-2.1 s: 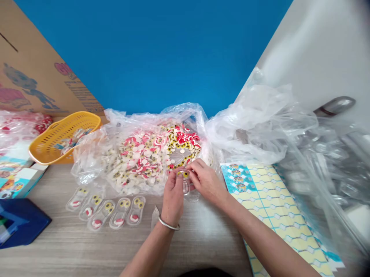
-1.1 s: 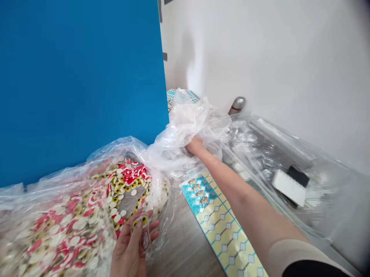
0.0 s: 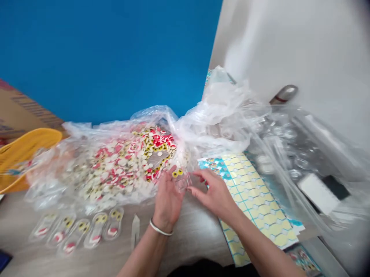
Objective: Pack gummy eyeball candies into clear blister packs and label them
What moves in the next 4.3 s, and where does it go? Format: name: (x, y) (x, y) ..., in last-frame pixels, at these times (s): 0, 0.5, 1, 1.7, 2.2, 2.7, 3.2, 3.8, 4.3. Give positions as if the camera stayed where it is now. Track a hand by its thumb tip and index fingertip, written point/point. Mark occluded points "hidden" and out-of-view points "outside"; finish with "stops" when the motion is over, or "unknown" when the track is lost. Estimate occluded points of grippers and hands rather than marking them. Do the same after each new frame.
clear blister pack: (180, 179) (150, 187) (133, 176) (146, 180) (173, 190) (180, 202) (173, 209) (169, 211) (171, 221)
left hand: (167, 171)/(176, 168) (140, 179)/(151, 173) (130, 174)/(138, 168) (156, 181)/(151, 167) (173, 191)/(168, 175) (172, 190)/(176, 181) (166, 194)/(175, 183) (179, 201)/(177, 185) (173, 218)/(171, 209)
right hand: (192, 183)/(193, 173) (186, 175)/(189, 169) (156, 146)/(156, 147) (160, 184)/(158, 186) (205, 190)/(209, 184) (213, 188)/(209, 185) (195, 196)/(190, 189) (185, 202)/(184, 196) (177, 212)/(179, 208)

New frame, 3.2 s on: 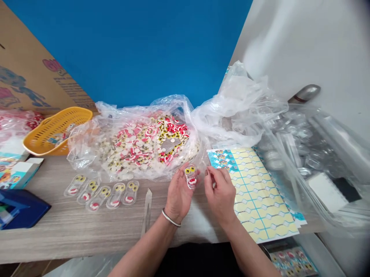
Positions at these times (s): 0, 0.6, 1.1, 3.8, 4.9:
clear blister pack: (191, 176) (189, 177) (182, 187) hidden (145, 191)
left hand: (182, 169)/(189, 163) (193, 176)/(191, 165) (186, 190)/(183, 184) (235, 194)/(229, 180) (213, 195)/(210, 179)
right hand: (207, 174)/(203, 169) (198, 178)/(197, 174) (189, 186)/(191, 184) (319, 136)/(312, 132) (210, 188)/(210, 190)

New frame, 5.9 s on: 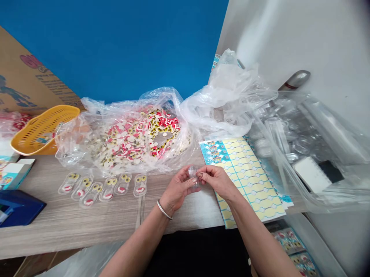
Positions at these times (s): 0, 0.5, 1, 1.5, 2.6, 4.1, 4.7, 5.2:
clear blister pack: (194, 176) (193, 174) (191, 174) (195, 175) (157, 153) (152, 146) stops
left hand: (198, 179)/(194, 167) (200, 182)/(192, 166) (199, 180)/(190, 165) (198, 181)/(191, 165) (158, 148)/(157, 145) (154, 139)/(155, 141) stops
right hand: (197, 174)/(198, 177) (198, 174)/(197, 176) (204, 166)/(204, 168) (204, 171)/(204, 174) (179, 135)/(178, 138) (161, 136)/(160, 135) (169, 135)/(165, 135) (167, 125)/(166, 126)

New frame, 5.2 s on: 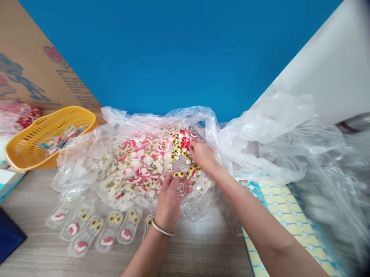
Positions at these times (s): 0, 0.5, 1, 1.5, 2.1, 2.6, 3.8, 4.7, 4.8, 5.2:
clear blister pack: (180, 182) (180, 182) (207, 199) (240, 222) (234, 210) (232, 209) (230, 255) (164, 227) stops
clear blister pack: hidden hidden hidden hidden hidden hidden (248, 229) (248, 229) (247, 231) outside
left hand: (183, 175)/(180, 173) (183, 175)/(180, 173) (211, 196)/(210, 187) (261, 239)/(245, 212) (250, 216)/(237, 200) (245, 213)/(235, 199) outside/(232, 242) outside/(193, 257) outside/(216, 261) (246, 259)/(239, 244)
right hand: (193, 149)/(191, 149) (191, 144)/(189, 144) (212, 212)/(205, 214) (268, 235)/(258, 225) (267, 150)/(260, 148) (266, 144)/(260, 144) (236, 256)/(228, 244) (239, 237)/(243, 232) (241, 236)/(244, 231) (241, 271)/(233, 274)

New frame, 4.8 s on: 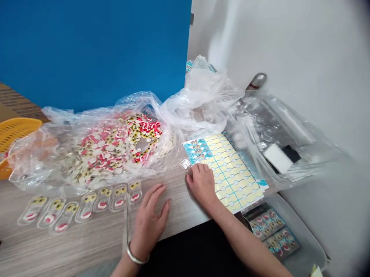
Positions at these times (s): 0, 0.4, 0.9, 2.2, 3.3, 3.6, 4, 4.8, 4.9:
clear blister pack: (187, 166) (173, 177) (124, 159) (128, 157) (128, 155) (126, 153) (148, 162) (181, 166) (180, 166)
left hand: (169, 200)/(164, 187) (176, 174)/(178, 173) (126, 153)/(131, 155) (133, 151)/(137, 152) (133, 152)/(136, 155) (128, 151)/(136, 152) (154, 162)/(155, 160) (180, 169)/(180, 165) (180, 168)/(179, 165)
right hand: (190, 174)/(192, 171) (176, 183)/(175, 189) (144, 135)/(144, 138) (143, 139)/(142, 141) (148, 131)/(147, 133) (142, 150)/(140, 151) (158, 167)/(156, 170) (184, 158)/(188, 152) (187, 154)/(189, 151)

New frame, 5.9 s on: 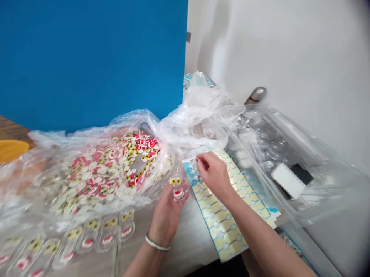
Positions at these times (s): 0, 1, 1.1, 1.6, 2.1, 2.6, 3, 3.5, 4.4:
clear blister pack: (177, 188) (124, 256) outside outside outside stops
clear blister pack: hidden hidden hidden hidden hidden (181, 206) (130, 188) (124, 173) (129, 183)
left hand: (174, 184)/(178, 180) (119, 261)/(119, 248) outside outside (133, 236)/(130, 223) (184, 210)/(182, 197) (137, 183)/(138, 179) (130, 174)/(129, 169) (137, 177)/(141, 172)
right hand: (199, 159)/(195, 160) (141, 248)/(140, 233) (135, 257)/(134, 243) (154, 250)/(149, 247) (195, 192)/(193, 183) (184, 200)/(182, 204) (151, 159)/(148, 161) (140, 161)/(141, 159) (136, 176)/(131, 179)

